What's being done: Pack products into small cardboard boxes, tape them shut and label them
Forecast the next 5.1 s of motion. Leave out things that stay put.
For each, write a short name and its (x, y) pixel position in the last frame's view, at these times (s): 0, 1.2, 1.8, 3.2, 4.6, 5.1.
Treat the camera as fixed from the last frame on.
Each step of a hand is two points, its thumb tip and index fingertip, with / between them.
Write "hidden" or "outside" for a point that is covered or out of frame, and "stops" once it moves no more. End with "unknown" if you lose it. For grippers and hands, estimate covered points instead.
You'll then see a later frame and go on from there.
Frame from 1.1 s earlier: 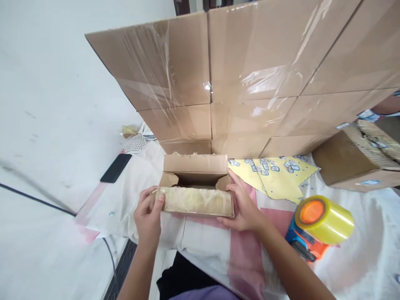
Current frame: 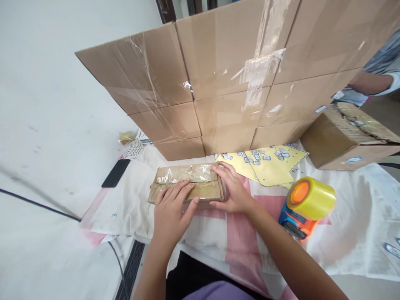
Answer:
small oblong cardboard box: (188, 185) (186, 193) stops
orange and blue tape dispenser with yellow roll: (305, 208) (302, 207) (247, 216) (252, 225) outside (336, 289)
left hand: (194, 197)/(194, 187) (227, 236)/(238, 235) (244, 246)/(247, 254) outside outside (114, 254)/(122, 239)
right hand: (208, 205)/(210, 169) (325, 199)/(320, 196) (266, 222)/(251, 225) (281, 226)/(265, 221) outside outside

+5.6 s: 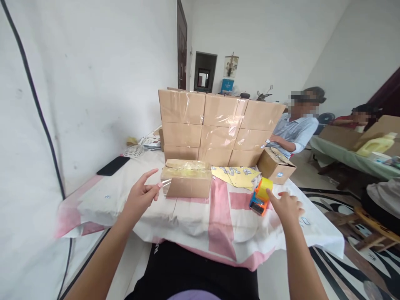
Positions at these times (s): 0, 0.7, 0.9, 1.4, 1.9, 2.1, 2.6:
strip of clear tape: (165, 182) (181, 182) (178, 181) (165, 167) stops
left hand: (162, 182)/(158, 173) (178, 192)/(180, 173) (176, 186)/(171, 169) (164, 167)/(159, 162) (164, 169)/(165, 170) (164, 169)/(163, 167) (161, 178)/(165, 175)
right hand: (268, 189)/(274, 193) (186, 181)/(179, 180) (181, 174)/(178, 179) (169, 160)/(168, 165) (173, 160)/(170, 163) (173, 160)/(170, 163) (169, 163)/(175, 157)

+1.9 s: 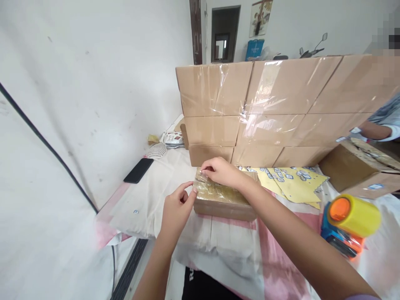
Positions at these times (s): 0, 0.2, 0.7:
left hand: (196, 189)/(195, 186) (196, 189)/(193, 182) (193, 201)/(196, 193)
right hand: (204, 172)/(202, 178) (205, 172)/(202, 177) (199, 175)/(205, 164)

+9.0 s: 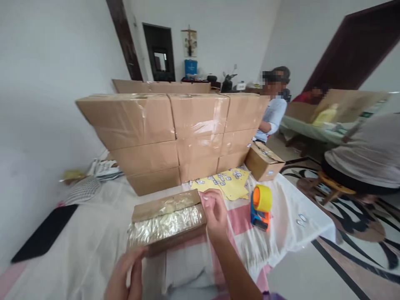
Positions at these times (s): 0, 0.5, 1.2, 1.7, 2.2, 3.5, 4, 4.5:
small oblong cardboard box: (168, 222) (164, 218) (156, 220) (155, 221) (155, 220) hidden (151, 225) (155, 221)
small blue and white label sticker: hidden hidden hidden (206, 177) (200, 199) (200, 210) (199, 211) hidden
right hand: (206, 202)/(202, 200) (197, 211)/(196, 196) (203, 182)/(203, 181) (206, 179)/(202, 176) (200, 197)/(199, 199) (199, 208)/(198, 215) (198, 207)/(199, 210) (200, 210)/(196, 210)

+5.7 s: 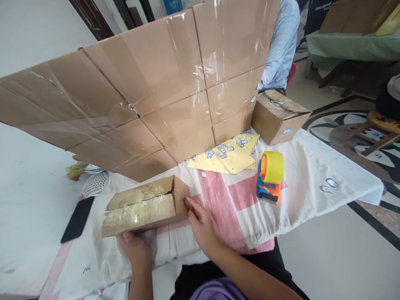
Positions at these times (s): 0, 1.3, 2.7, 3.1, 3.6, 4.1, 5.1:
small oblong cardboard box: (146, 208) (151, 202) (148, 203) (146, 204) (147, 204) (147, 206) (149, 200)
left hand: (126, 231)/(128, 218) (132, 225)/(130, 218) (131, 225)/(125, 217) (132, 225)/(127, 216) (131, 226)/(126, 216) (133, 226)/(128, 219) (135, 221)/(129, 216)
right hand: (188, 212)/(184, 197) (196, 191)/(193, 188) (190, 191)/(185, 190) (188, 192)/(185, 191) (186, 193)/(183, 191) (185, 196)/(182, 193) (210, 177)/(207, 175)

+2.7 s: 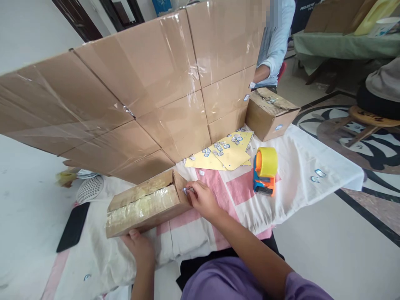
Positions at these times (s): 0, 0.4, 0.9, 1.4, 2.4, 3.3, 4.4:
small blue and white label sticker: (186, 191) (185, 190) (187, 192) (187, 194) (193, 187) (188, 189) (197, 186)
right hand: (190, 190)/(185, 189) (188, 191)/(185, 190) (186, 192)/(183, 191) (185, 195)/(182, 193) (209, 174)/(206, 173) (190, 186)/(193, 192) (195, 186)/(194, 184)

